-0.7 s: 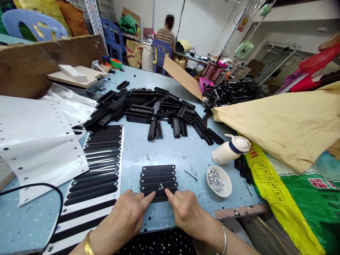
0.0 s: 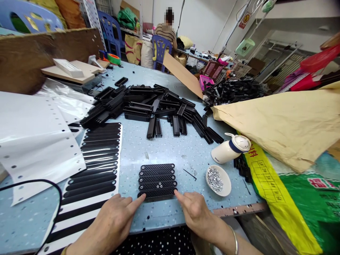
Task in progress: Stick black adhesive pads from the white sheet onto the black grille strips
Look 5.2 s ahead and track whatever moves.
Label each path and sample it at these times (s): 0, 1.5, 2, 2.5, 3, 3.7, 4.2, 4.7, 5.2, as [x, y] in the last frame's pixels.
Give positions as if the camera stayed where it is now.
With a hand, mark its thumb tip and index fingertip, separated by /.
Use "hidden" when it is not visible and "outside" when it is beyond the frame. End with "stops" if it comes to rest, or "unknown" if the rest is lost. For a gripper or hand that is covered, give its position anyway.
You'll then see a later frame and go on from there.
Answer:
white sheet of black adhesive pads: [92, 181] [92, 181] [92, 181] [92, 181] [92, 181] [92, 181] [92, 181] [94, 198] [99, 190]
right hand: [186, 201]/[173, 193] [188, 210]/[173, 194] [178, 197]/[173, 197] [164, 187]/[159, 193] [182, 171]/[179, 175] [175, 185]/[171, 185] [193, 186]/[194, 182] [165, 229]/[156, 233] outside

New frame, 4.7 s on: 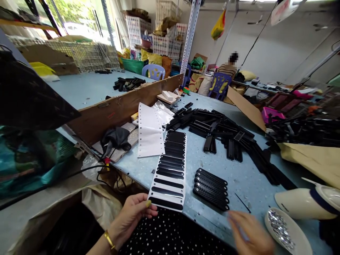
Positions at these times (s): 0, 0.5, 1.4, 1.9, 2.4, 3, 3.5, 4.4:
white sheet of black adhesive pads: [171, 170] [175, 167] [172, 165] [170, 164] [180, 173] [167, 170] [171, 163] [171, 163]
black adhesive pad: [166, 204] [166, 210] [160, 200] [159, 192] [199, 210] [196, 209] [180, 233] [230, 202]
left hand: [155, 201]/[154, 205] [164, 211]/[165, 208] [162, 203]/[162, 206] [162, 194]/[162, 206] [149, 193]/[145, 206] [148, 195]/[146, 209] [182, 223]/[177, 230] unknown
right hand: [221, 220]/[215, 215] [169, 206]/[164, 205] [163, 202]/[157, 200] [167, 203]/[159, 204] [193, 214]/[196, 214] [204, 213]/[201, 217] [187, 237]/[185, 232] [235, 209]/[231, 202]

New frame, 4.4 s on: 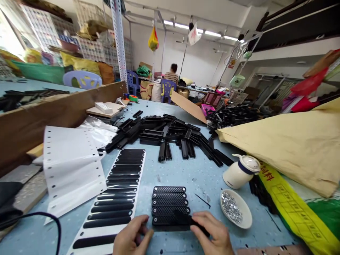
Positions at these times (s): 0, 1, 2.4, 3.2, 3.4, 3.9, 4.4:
black grille strip: [170, 222] [167, 234] [165, 235] [165, 235] [165, 235] [169, 235] [172, 235]
black adhesive pad: [190, 221] [168, 233] [165, 234] [165, 233] [165, 233] [169, 233] [172, 233]
right hand: [196, 227]/[191, 222] [181, 234]/[173, 232] [175, 232]/[170, 233] [174, 235]/[170, 230] [177, 235]/[170, 230] [179, 240]/[175, 223] [200, 234]/[194, 232]

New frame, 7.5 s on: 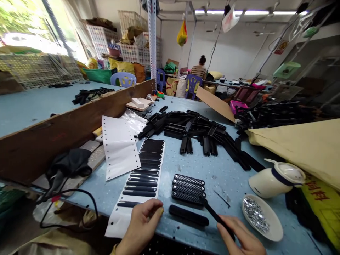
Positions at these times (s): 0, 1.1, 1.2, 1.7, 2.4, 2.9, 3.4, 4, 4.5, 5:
black adhesive pad: hidden [195, 198] [191, 199] [183, 196] stops
left hand: [166, 209]/[166, 208] [171, 197]/[174, 191] stops

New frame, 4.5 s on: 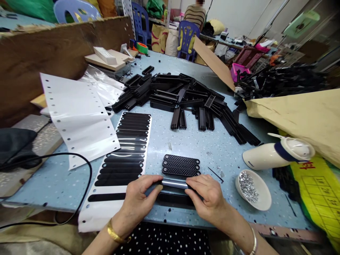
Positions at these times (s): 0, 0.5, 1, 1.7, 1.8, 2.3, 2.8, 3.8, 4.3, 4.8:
empty white backing sheet: [81, 119] [81, 119] [81, 119] [81, 119] [81, 119] [81, 119] [81, 119] [81, 119] [81, 119] [92, 135]
black adhesive pad: [174, 183] [173, 183] [174, 184] [173, 184] [173, 183] [175, 183] [175, 183] [180, 182] [179, 188] [179, 188]
left hand: [160, 184]/[164, 178] [160, 185]/[163, 178] [161, 184]/[164, 179] [162, 185]/[168, 178] [161, 185]/[167, 178] [162, 184]/[168, 184] [162, 185]/[168, 183] [162, 185]/[167, 181] [59, 172]/[57, 154] [44, 105]/[50, 105]
right hand: [189, 188]/[183, 185] [188, 189]/[182, 185] [189, 189]/[183, 184] [187, 188]/[182, 184] [187, 188]/[182, 184] [187, 188]/[182, 182] [191, 189]/[183, 181] [202, 190]/[197, 184] unknown

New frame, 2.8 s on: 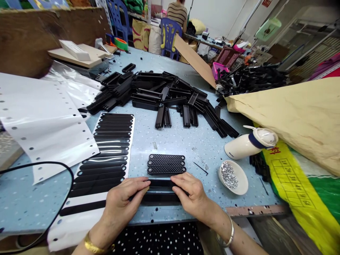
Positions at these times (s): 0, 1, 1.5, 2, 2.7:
empty white backing sheet: [45, 126] [45, 126] [45, 126] [62, 142] [77, 183]
left hand: [146, 187]/[152, 184] [147, 187]/[152, 182] [16, 190]/[10, 169] outside unknown
right hand: [176, 187]/[168, 180] [186, 185]/[182, 181] unknown

